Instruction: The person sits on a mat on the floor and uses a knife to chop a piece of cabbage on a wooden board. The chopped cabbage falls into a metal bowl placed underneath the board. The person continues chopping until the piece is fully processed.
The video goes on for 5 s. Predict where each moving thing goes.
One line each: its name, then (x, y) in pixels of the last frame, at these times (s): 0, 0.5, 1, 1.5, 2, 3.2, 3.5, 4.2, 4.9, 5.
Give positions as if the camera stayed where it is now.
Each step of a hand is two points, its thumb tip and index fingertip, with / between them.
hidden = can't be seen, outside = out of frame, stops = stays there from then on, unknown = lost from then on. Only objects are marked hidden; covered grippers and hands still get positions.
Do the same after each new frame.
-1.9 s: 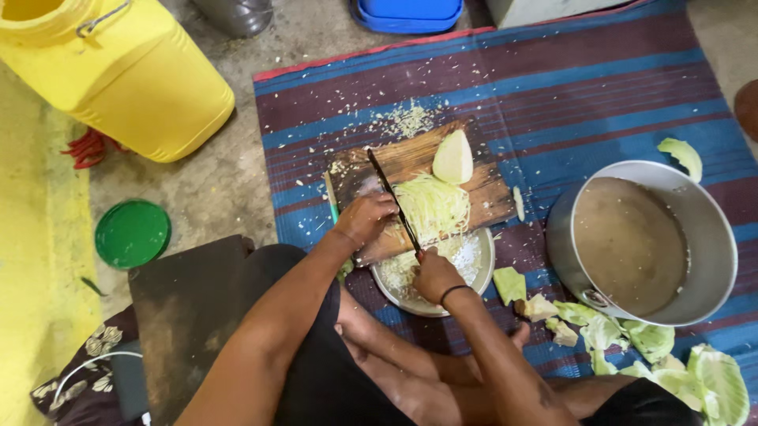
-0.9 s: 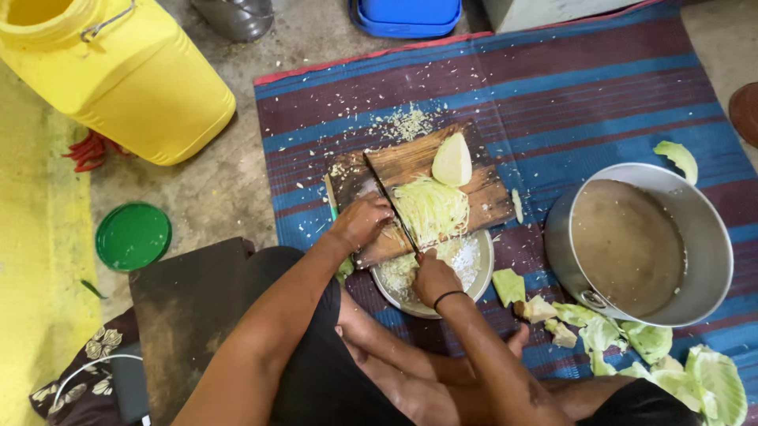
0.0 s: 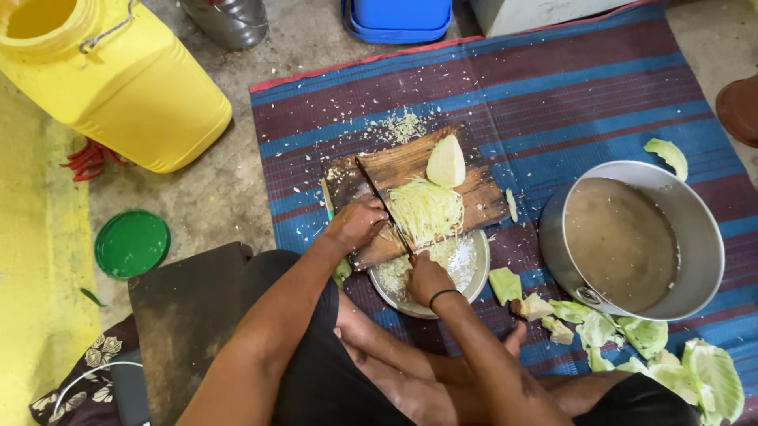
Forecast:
long knife with red handle: (388, 213) (402, 192) (411, 244) (411, 255) (529, 219) (471, 228) (452, 215) (499, 226) (487, 227) (487, 229)
cabbage wedge: (445, 163) (445, 163) (465, 151) (481, 141) stops
pile of shredded cabbage: (423, 211) (423, 211) (423, 211) (423, 211) (430, 208) (421, 192) stops
left hand: (384, 223)/(386, 221) (386, 213)/(386, 206) (475, 167)/(435, 127) (490, 153)/(474, 114) (405, 220)/(473, 197) (422, 221)/(421, 162) (424, 226)/(427, 173) (433, 228)/(451, 227) (427, 264)/(433, 250) (424, 265)/(426, 258)
right hand: (413, 270)/(424, 266) (422, 256)/(432, 251) (416, 273)/(425, 270) (420, 290)/(429, 282) (501, 271)/(505, 282) (466, 281)/(479, 281) (448, 269)/(459, 269) (487, 284)/(496, 284) (482, 288)/(493, 285) (482, 291)/(495, 288)

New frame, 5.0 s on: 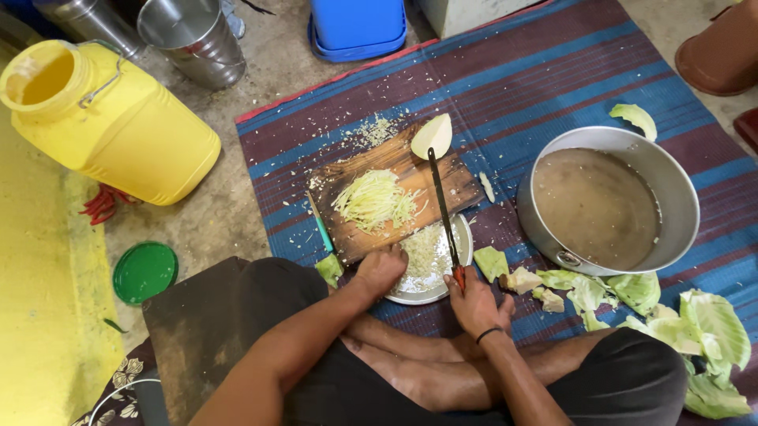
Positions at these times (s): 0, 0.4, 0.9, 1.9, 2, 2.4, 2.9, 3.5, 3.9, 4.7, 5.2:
long knife with red handle: (445, 220) (441, 218) (419, 211) (396, 199) (390, 199) (415, 188) (401, 210) (405, 190) (404, 195) (394, 185) (399, 188)
pile of shredded cabbage: (374, 200) (376, 197) (378, 193) (376, 195) (377, 195) (381, 193) (389, 190) stops
left hand: (394, 264)/(396, 257) (390, 193)/(392, 195) (385, 227)/(380, 169) (375, 222)/(371, 173) (379, 221)/(370, 174) (376, 219)/(367, 172) (393, 214)/(382, 168) (395, 203)/(385, 173) stops
right hand: (448, 280)/(463, 276) (446, 276)/(458, 275) (429, 262)/(445, 261) (409, 251)/(420, 247) (400, 257)/(409, 254) (430, 241)/(438, 237) (405, 261)/(417, 258) (414, 242)/(428, 243) (416, 246)/(429, 248) (407, 226)/(416, 226) (409, 233)/(420, 234)

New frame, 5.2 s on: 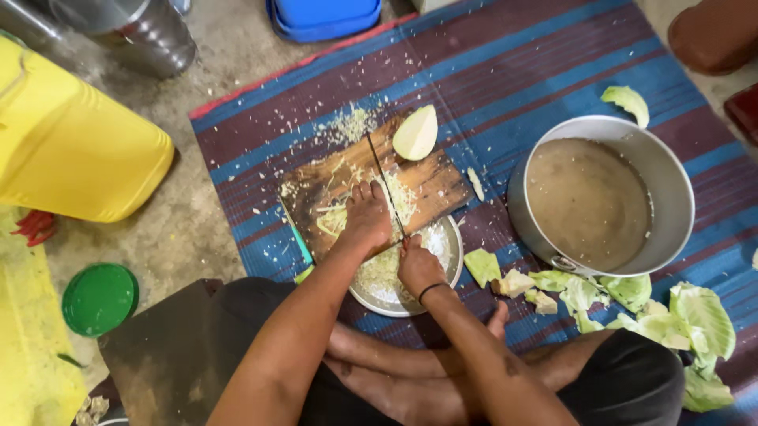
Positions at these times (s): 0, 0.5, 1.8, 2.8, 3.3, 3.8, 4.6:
left hand: (382, 214)/(372, 180) (377, 217)/(367, 187) (378, 218)/(365, 183) (379, 220)/(362, 184) (378, 225)/(362, 185) (380, 227)/(363, 179) (374, 233)/(366, 195)
right hand: (404, 248)/(415, 247) (398, 261)/(410, 259) (397, 260)/(407, 261) (397, 245)/(405, 244) (395, 242)/(404, 239) (401, 255)/(413, 252) (394, 264)/(407, 263)

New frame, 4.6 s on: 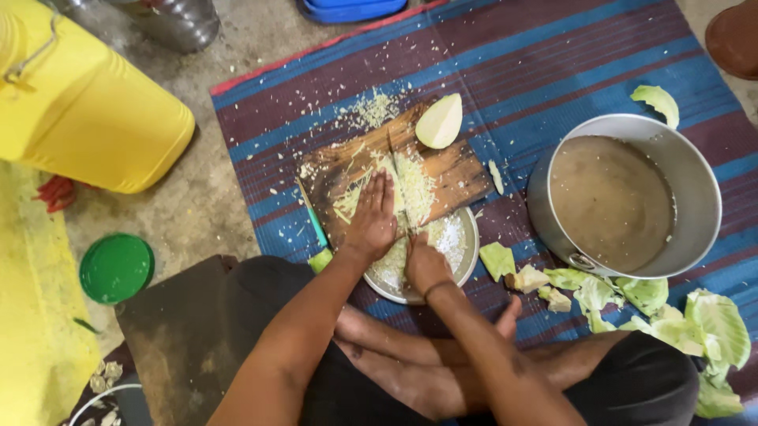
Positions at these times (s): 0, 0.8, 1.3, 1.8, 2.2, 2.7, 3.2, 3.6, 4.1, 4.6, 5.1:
right hand: (409, 248)/(421, 248) (404, 235)/(417, 236) (403, 251)/(414, 252) (396, 258)/(411, 258) (398, 257)/(410, 258) (405, 247)/(420, 248) (395, 238)/(410, 237) (395, 248)/(412, 247) (396, 252)/(411, 252) (393, 254)/(409, 252) (393, 245)/(408, 245)

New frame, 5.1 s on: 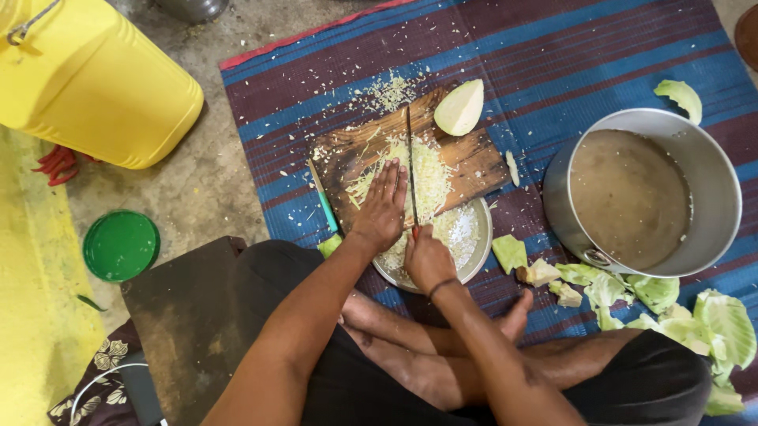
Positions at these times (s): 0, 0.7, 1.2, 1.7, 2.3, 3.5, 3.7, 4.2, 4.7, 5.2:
long knife with red handle: (412, 176) (422, 166) (407, 156) (415, 167) (413, 175) (420, 179) (422, 174) (430, 182) (412, 178) (412, 179)
left hand: (400, 206)/(402, 167) (409, 223)/(402, 173) (400, 213)/(404, 172) (400, 212)/(400, 172) (404, 212)/(400, 169) (405, 213)/(407, 170) (411, 200)/(392, 154) (404, 160)/(413, 144) (399, 180)/(408, 170) (405, 183)/(407, 171)
right hand: (410, 234)/(425, 235) (419, 230)/(435, 227) (414, 218)/(428, 215) (415, 235)/(431, 234) (417, 240)/(432, 235) (426, 238)/(441, 238) (426, 236)/(442, 234) (433, 242)/(449, 241) (425, 233)/(440, 232) (423, 235)/(435, 234)

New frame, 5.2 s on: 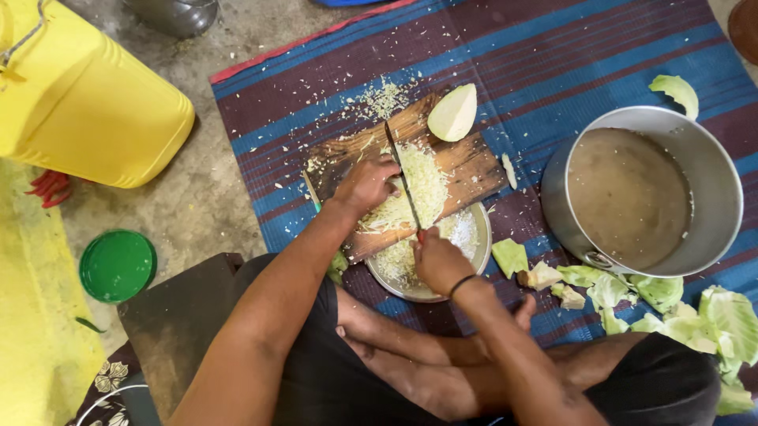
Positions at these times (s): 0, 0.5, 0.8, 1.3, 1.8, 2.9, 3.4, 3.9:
left hand: (399, 190)/(400, 177) (398, 187)/(399, 174) (395, 209)/(399, 180) (394, 205)/(396, 197) (396, 203)/(394, 194) (389, 192)/(392, 185) (381, 187)/(385, 182) (387, 236)/(382, 207)

